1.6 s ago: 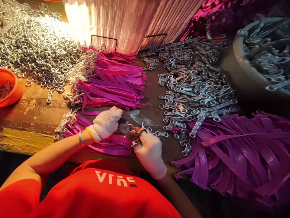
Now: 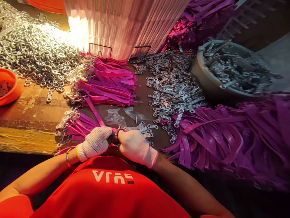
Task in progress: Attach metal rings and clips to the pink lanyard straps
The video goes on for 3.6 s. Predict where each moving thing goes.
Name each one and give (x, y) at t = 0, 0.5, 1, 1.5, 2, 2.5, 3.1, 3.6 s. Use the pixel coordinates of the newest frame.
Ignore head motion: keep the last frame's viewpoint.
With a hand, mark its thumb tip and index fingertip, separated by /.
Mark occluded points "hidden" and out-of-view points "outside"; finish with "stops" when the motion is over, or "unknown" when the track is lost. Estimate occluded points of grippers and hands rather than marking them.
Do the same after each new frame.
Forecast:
pink lanyard strap: (96, 115) (101, 124) (98, 118) (92, 121) (93, 122) hidden hidden hidden
pink lanyard strap: hidden hidden hidden hidden hidden (107, 99) (100, 98) (98, 114)
metal clip: hidden hidden (176, 118) (122, 127) (124, 130) hidden hidden hidden
left hand: (110, 138)/(112, 140) (82, 121)/(84, 115) (121, 123)/(120, 114) (119, 124)/(114, 115) (116, 132)/(122, 121) (130, 111)/(135, 110) (125, 110)/(123, 115) (112, 134)/(113, 135)
right hand: (121, 140)/(119, 139) (138, 135)/(138, 133) (183, 120)/(179, 126) (124, 134)/(118, 125) (124, 132)/(125, 138) (135, 120)/(133, 126) (133, 125)/(123, 116) (126, 135)/(123, 135)

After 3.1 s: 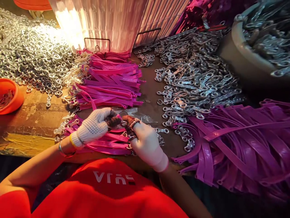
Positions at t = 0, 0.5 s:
pink lanyard strap: (93, 104) (95, 120)
left hand: (120, 118)/(119, 123) (110, 142)/(112, 142)
right hand: (132, 132)/(121, 122) (126, 143)/(122, 142)

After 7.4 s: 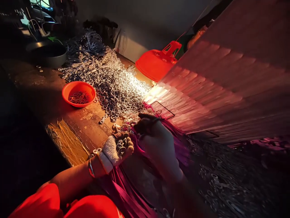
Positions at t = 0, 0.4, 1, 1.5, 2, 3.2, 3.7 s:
handful of metal rings: (121, 146) (122, 148) (143, 164) (146, 188) (150, 196) (154, 205) hidden
left hand: (124, 136)/(126, 135) (128, 140)/(128, 136) (158, 171)/(156, 156) (164, 185)/(168, 184) (167, 195)/(159, 198) (176, 205)/(167, 204) (168, 215)/(161, 210)
right hand: (136, 126)/(136, 116) (130, 154)/(121, 148) (150, 174)/(146, 167) (174, 189)/(171, 174) (163, 201)/(161, 207) outside/(175, 217) outside/(161, 217)

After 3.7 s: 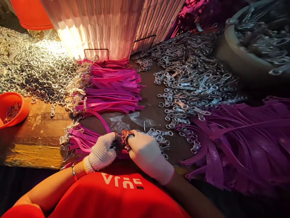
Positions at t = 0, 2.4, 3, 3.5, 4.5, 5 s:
pink lanyard strap: (102, 121) (86, 143) (86, 143) (86, 143) hidden hidden
handful of metal rings: hidden (116, 132) (106, 129) (110, 129) (112, 129) (113, 130)
left hand: (124, 142)/(121, 143) (121, 123)/(124, 121) (110, 118)/(116, 119) (121, 127)/(124, 127) unknown
right hand: (134, 144)/(129, 144) (155, 117)/(149, 111) (116, 123)/(119, 118) (118, 125)/(116, 119) (151, 129)/(143, 120) (137, 138)/(130, 135)

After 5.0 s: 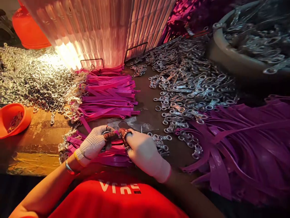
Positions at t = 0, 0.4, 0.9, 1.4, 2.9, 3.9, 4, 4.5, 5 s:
pink lanyard strap: (87, 126) (89, 129) (89, 128) (87, 124) (91, 133) (87, 131) (88, 131) (86, 131) (89, 132)
handful of metal rings: (107, 137) (108, 139) (110, 142) (102, 143) hidden (100, 148) (102, 148) (106, 147) hidden
metal clip: hidden hidden hidden hidden (170, 84) (122, 131) (122, 132) (120, 133) (121, 138)
left hand: (117, 132)/(115, 138) (116, 144)/(117, 147) (117, 145)/(115, 149) (111, 129)/(113, 134) (110, 151)/(122, 154) (104, 134)/(112, 142) (106, 132)/(113, 140) (114, 140)/(118, 137) (119, 140)/(114, 145)
right hand: (132, 144)/(125, 142) (127, 145)/(123, 142) (123, 148)/(122, 147) (160, 109)/(157, 108) (170, 91)/(163, 90) (117, 135)/(116, 129) (117, 135)/(117, 129) (115, 137)/(114, 130) (127, 146)/(123, 143)

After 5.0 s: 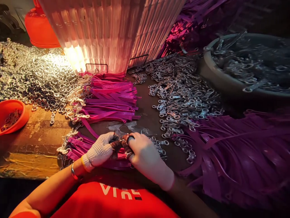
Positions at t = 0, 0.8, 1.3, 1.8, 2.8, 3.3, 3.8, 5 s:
pink lanyard strap: hidden (104, 117) (102, 116) (100, 129) (97, 123) (99, 129) (98, 132) (99, 131)
handful of metal rings: hidden hidden hidden hidden (105, 142) (109, 148) (108, 156) hidden
left hand: (124, 141)/(118, 147) (125, 117)/(127, 117) (122, 127)/(121, 129) (114, 148)/(116, 149) (114, 138)/(116, 134) (113, 135)/(124, 136) (118, 143)/(127, 146) (122, 144)/(118, 151)
right hand: (131, 148)/(126, 146) (147, 138)/(138, 130) (139, 143)/(128, 134) (128, 148)/(124, 147) (147, 137)/(147, 136) unknown

